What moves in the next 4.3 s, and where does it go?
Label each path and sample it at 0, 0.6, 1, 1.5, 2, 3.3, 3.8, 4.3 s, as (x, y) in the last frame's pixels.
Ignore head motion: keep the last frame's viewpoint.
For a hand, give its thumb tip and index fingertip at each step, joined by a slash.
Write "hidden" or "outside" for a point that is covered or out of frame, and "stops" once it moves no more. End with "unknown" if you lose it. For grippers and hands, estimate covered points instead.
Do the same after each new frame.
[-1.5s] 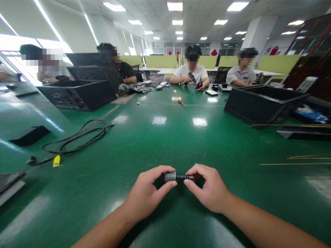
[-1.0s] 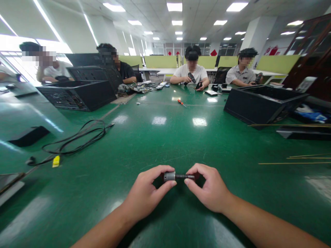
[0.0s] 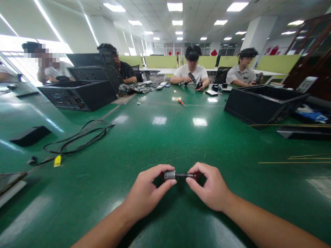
metal shaft with cylindrical head: (173, 175) (172, 175) (172, 175) (171, 174) (171, 175) (144, 154) (111, 173) (47, 209)
small dark coil spring: (191, 176) (192, 175) (193, 175) (193, 176) (194, 176) hidden hidden (184, 205)
left hand: (173, 181)/(175, 172) (172, 181)/(174, 171) (173, 180)/(173, 171) (172, 179)/(173, 171) (171, 180)/(172, 170) (152, 158)/(148, 145) unknown
right hand: (189, 179)/(189, 180) (189, 180)/(190, 180) (190, 179)/(191, 179) (190, 179)/(191, 179) (191, 179)/(193, 180) (194, 188)/(200, 192) (186, 197)/(192, 197) (184, 219)/(178, 208)

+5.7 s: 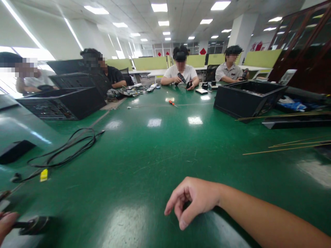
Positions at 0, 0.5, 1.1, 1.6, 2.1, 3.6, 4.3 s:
metal shaft with cylindrical head: (33, 225) (108, 197) (158, 179) (170, 182) stops
small dark coil spring: hidden hidden (158, 174) (178, 179) (178, 179) (180, 180) (179, 181)
right hand: (185, 244)/(164, 219) (184, 245)/(165, 218) (180, 188)/(172, 171) (178, 192)/(172, 174) (176, 189)/(174, 176) (176, 185)/(176, 184) (177, 186)/(175, 184)

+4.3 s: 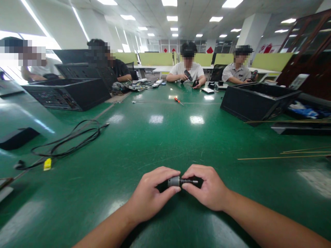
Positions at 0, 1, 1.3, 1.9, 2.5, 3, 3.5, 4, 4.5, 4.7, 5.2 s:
right hand: (184, 186)/(182, 184) (184, 189)/(184, 184) (184, 191)/(179, 177) (182, 184)/(179, 182) (183, 184)/(180, 184) (183, 185)/(180, 184) (183, 184)/(180, 183) (183, 183)/(179, 181) (183, 182)/(181, 180) stops

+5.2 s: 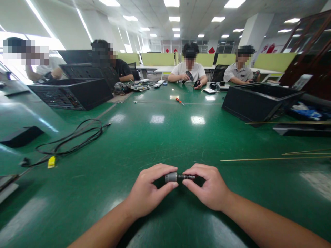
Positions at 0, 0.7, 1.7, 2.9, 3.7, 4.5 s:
metal shaft with cylindrical head: (174, 177) (174, 176) (172, 175) (171, 174) stops
small dark coil spring: (188, 177) (189, 176) (191, 174) (192, 172) (194, 171) (196, 171)
left hand: (176, 184)/(179, 173) (174, 182)/(178, 172) (174, 180)/(176, 170) (173, 178)/(175, 168) stops
right hand: (184, 181)/(183, 180) (185, 180)/(184, 178) (187, 178)/(184, 176) (188, 176)/(185, 174) (190, 175)/(188, 175) (191, 174)/(189, 175)

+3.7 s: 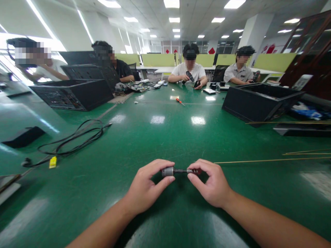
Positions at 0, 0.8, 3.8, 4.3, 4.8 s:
metal shaft with cylindrical head: (171, 172) (170, 171) (53, 212) (98, 192) (124, 181)
small dark coil spring: (194, 171) (196, 171) hidden hidden (116, 178)
right hand: (190, 175)/(188, 175) (191, 174)/(189, 174) (183, 228)/(171, 215) (185, 231)/(171, 214) (178, 216)/(173, 202)

